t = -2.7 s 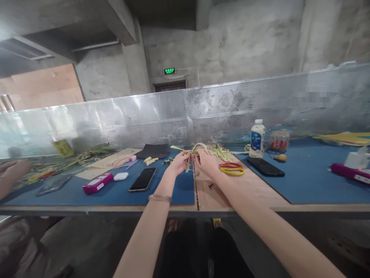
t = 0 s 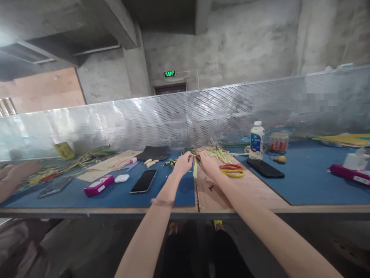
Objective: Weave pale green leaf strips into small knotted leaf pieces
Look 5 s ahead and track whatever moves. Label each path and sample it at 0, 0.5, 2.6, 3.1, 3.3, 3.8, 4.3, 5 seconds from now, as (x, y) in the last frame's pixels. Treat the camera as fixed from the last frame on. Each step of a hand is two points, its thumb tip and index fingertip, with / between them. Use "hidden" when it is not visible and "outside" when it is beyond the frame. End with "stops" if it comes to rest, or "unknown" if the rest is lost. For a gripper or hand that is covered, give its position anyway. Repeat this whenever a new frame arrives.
left hand: (193, 157)/(194, 158) (193, 157)/(195, 158) (199, 160)/(198, 158) (200, 161)/(198, 159) (197, 158)/(195, 160) (196, 157)/(194, 159) (196, 160)/(195, 155) (197, 162)/(196, 156)

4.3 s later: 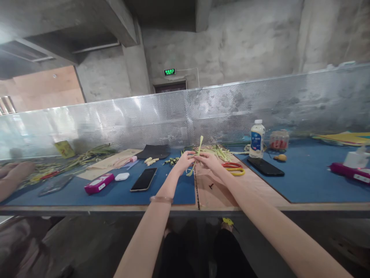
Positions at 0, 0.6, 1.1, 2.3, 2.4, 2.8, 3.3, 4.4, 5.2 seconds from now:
left hand: (197, 159)/(196, 154) (197, 160)/(197, 154) (195, 155)/(195, 157) (197, 160)/(194, 159) (197, 160)/(194, 159) (196, 160)/(193, 159) (193, 156)/(194, 158) (197, 157)/(195, 155) (190, 156)/(188, 155)
right hand: (196, 156)/(196, 159) (197, 155)/(198, 158) (199, 153)/(199, 157) (195, 160)/(196, 158) (195, 162)/(195, 156) (192, 166)/(195, 157) (195, 155)/(197, 161) unknown

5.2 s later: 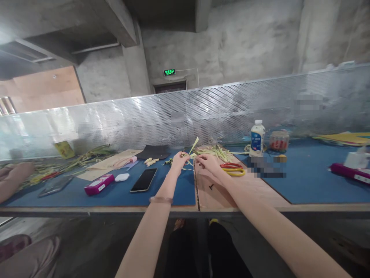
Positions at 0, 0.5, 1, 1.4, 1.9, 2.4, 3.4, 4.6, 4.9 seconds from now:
left hand: (190, 157)/(188, 155) (194, 159)/(194, 160) (197, 160)/(195, 159) (192, 156)/(192, 157) (189, 156)/(189, 155) (193, 160)/(191, 161) (194, 162)/(193, 162) (192, 153)/(193, 158) (191, 153)/(193, 157)
right hand: (196, 158)/(196, 161) (197, 157)/(196, 158) (197, 155)/(198, 156) (206, 148)/(202, 154) (199, 157)/(195, 153) (195, 160)/(195, 159) (195, 158)/(197, 161) (194, 158)/(195, 159) (193, 157)/(195, 158)

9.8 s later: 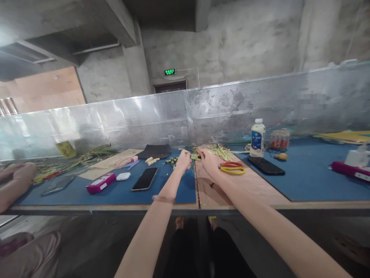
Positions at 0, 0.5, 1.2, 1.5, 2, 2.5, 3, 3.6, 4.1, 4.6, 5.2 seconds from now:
left hand: (191, 152)/(191, 153) (189, 151)/(189, 151) (190, 150)/(192, 150) (191, 151)/(194, 154) (190, 150)/(192, 152) (190, 150)/(192, 151) (191, 149)/(192, 153) (195, 150)/(191, 156) (196, 151)/(195, 155) (197, 153)/(197, 155) (196, 154)/(197, 159)
right hand: (198, 152)/(199, 153) (199, 152)/(199, 153) (200, 151)/(200, 151) (201, 152)/(200, 152) (201, 156)/(200, 153) (205, 157)/(200, 152) (206, 154)/(201, 150) (204, 150)/(204, 152) (199, 152)/(197, 151) (196, 154)/(197, 155) (199, 155)/(200, 155)

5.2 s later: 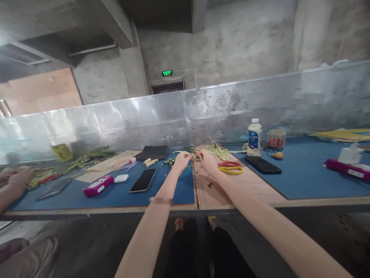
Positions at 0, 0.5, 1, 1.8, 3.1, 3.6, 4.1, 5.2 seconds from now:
right hand: (197, 155)/(199, 155) (197, 159)/(199, 156) (197, 157)/(200, 155) (197, 155)/(200, 156) (193, 158)/(194, 156) (196, 157)/(194, 154) (197, 153)/(196, 153) (199, 154)/(193, 146)

